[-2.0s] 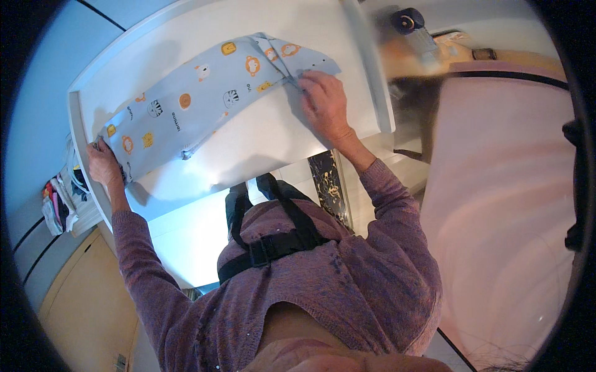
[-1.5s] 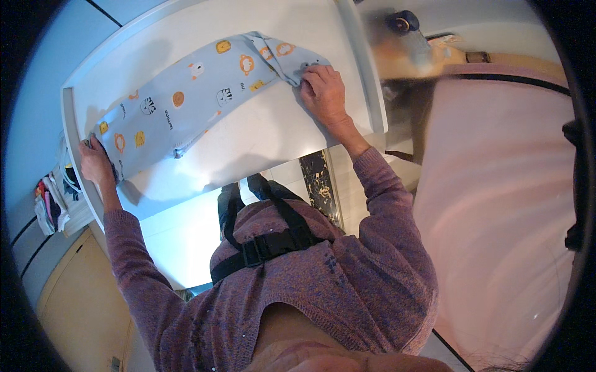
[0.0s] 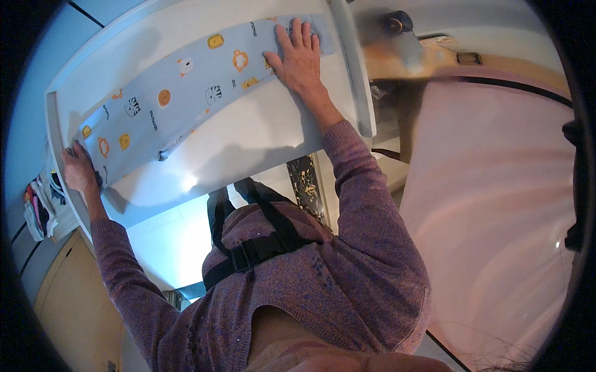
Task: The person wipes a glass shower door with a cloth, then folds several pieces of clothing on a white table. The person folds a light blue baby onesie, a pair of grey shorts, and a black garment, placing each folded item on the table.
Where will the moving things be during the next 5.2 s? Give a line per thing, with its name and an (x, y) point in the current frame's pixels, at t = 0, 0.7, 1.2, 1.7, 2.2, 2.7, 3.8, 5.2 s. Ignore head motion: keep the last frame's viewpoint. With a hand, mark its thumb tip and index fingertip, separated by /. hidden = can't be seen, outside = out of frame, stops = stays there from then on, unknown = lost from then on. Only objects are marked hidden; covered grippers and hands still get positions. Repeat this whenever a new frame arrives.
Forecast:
light blue animal-print baby pants: (186, 91) (187, 98) (188, 98) (186, 103) (183, 102) (182, 102) (176, 106) (185, 107)
left hand: (76, 141)/(69, 151) (80, 133)/(74, 141) (139, 114)/(129, 99) (111, 137)/(95, 119) stops
right hand: (265, 55)/(281, 27) (288, 63)/(298, 38) (300, 57)/(305, 32) unknown

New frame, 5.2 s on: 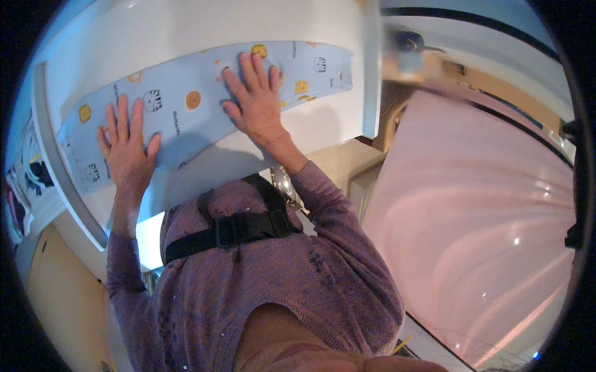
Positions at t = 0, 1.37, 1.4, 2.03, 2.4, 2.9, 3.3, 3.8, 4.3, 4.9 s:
light blue animal-print baby pants: (200, 104) (175, 104) (176, 105) (168, 105) (155, 107) (199, 84) (200, 83) (213, 85) (214, 86) (207, 88)
left hand: (152, 134)/(137, 102) (94, 190)/(104, 180) (93, 187)/(104, 178) (66, 184)/(68, 168) (52, 193)/(53, 170) (155, 160)/(124, 126) (152, 150)/(129, 135) (147, 154)/(140, 136) (145, 159)/(141, 138) (144, 160)/(141, 139)
right hand: (227, 104)/(229, 72) (181, 146)/(158, 120) (180, 148)/(156, 122) (160, 156)/(138, 125) (160, 144)/(141, 110) (193, 139)/(181, 128) (194, 136)/(179, 131) (207, 119)/(201, 97) (260, 69)/(262, 46) (230, 64)/(234, 37)

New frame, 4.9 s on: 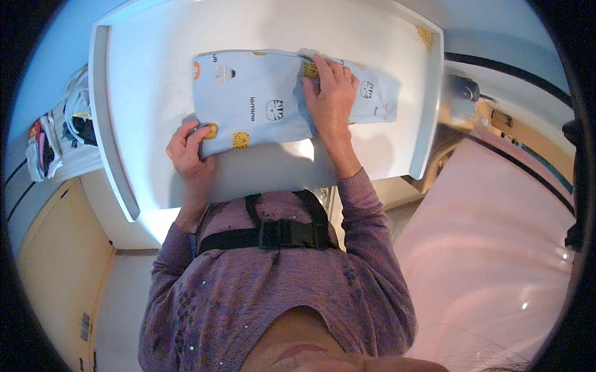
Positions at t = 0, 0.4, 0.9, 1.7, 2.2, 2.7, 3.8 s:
light blue animal-print baby pants: (284, 98) (282, 93) (284, 93) (299, 96) (263, 89) (266, 88) (253, 85)
left hand: (203, 150)/(206, 128) (209, 147)/(208, 127) (245, 99)/(243, 64) (302, 104)/(304, 67) (226, 46)/(246, 31) (243, 74)/(229, 42) (241, 103)/(234, 69)
right hand: (309, 81)/(318, 56) (311, 65)/(314, 46) (272, 107)/(287, 72) (378, 93)/(390, 92) (334, 101)/(333, 75) (326, 95)/(330, 75) (274, 101)/(281, 66)

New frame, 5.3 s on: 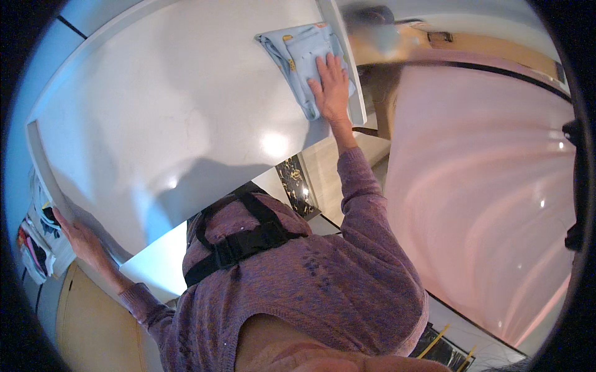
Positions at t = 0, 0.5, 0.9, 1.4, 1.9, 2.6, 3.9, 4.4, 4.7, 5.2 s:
grey pants with yellow side stripes: (39, 206) (39, 206) (39, 206) (45, 188) (37, 276) (161, 339) (208, 313) (214, 306) (208, 297) (202, 295)
left hand: (72, 222)/(56, 211) (80, 216)/(57, 208) (78, 219)/(61, 211) (61, 182)/(53, 186) unknown
right hand: (309, 81)/(319, 58) (317, 70)/(326, 47) (175, 128)/(161, 105) (179, 124)/(163, 100) (175, 123)/(162, 100) (162, 116)/(148, 101) (261, 282)/(255, 279) (261, 275)/(256, 275) (264, 264)/(253, 263) (256, 271)/(249, 268)

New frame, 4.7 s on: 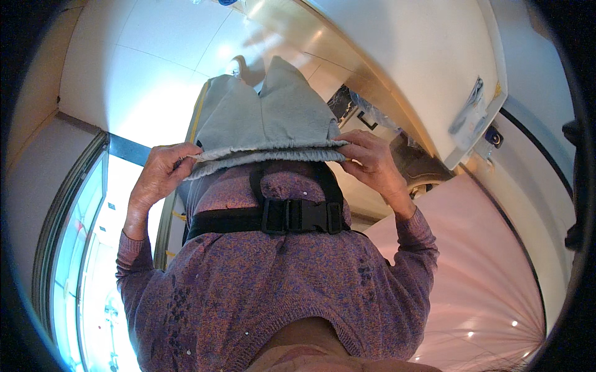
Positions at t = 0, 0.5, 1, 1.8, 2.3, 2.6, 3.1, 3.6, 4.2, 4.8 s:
grey pants with yellow side stripes: (264, 119) (262, 107) (261, 97) (236, 52) (226, 55) (228, 56) (216, 46) (207, 51) (204, 59) (231, 80)
left hand: (189, 160)/(199, 156) (196, 166)/(201, 161) (236, 139)/(224, 130) (218, 65)/(226, 72) (208, 66)/(220, 69) (218, 64)/(227, 67) (211, 52)/(215, 55) (205, 52)/(207, 57) (206, 61)/(207, 64) (217, 82)/(217, 62)
right hand: (342, 164)/(341, 152) (335, 161)/(334, 151) (296, 140)/(292, 124) (236, 102)/(244, 67) (243, 89)/(245, 61) (243, 81)/(240, 68) (239, 88)/(224, 72) (235, 87)/(222, 78) (239, 87)/(236, 81) (268, 115)/(271, 110)

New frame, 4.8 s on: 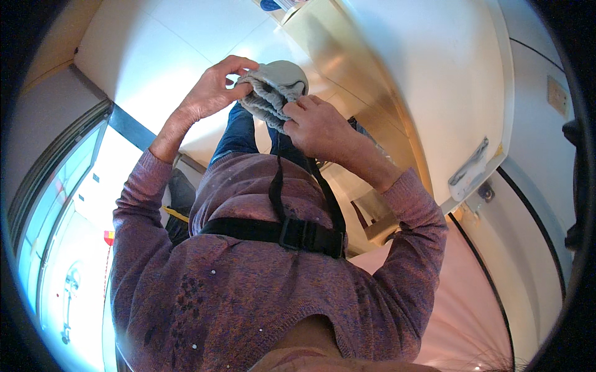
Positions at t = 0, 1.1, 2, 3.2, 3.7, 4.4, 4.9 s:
grey pants with yellow side stripes: (274, 89) (269, 92) (265, 70) (250, 87) (243, 76) (238, 68) (245, 74)
left hand: (249, 86)/(254, 66) (236, 98)/(236, 88) (252, 102)/(258, 73) (214, 114)/(222, 90) (222, 110)/(231, 89) (219, 102)/(214, 76) (231, 130)/(234, 99)
right hand: (292, 132)/(295, 128) (296, 134)/(296, 131) (279, 103)/(295, 52) (260, 125)/(268, 118) (259, 91)/(261, 74) (244, 80)/(245, 69) (268, 79)/(269, 65)

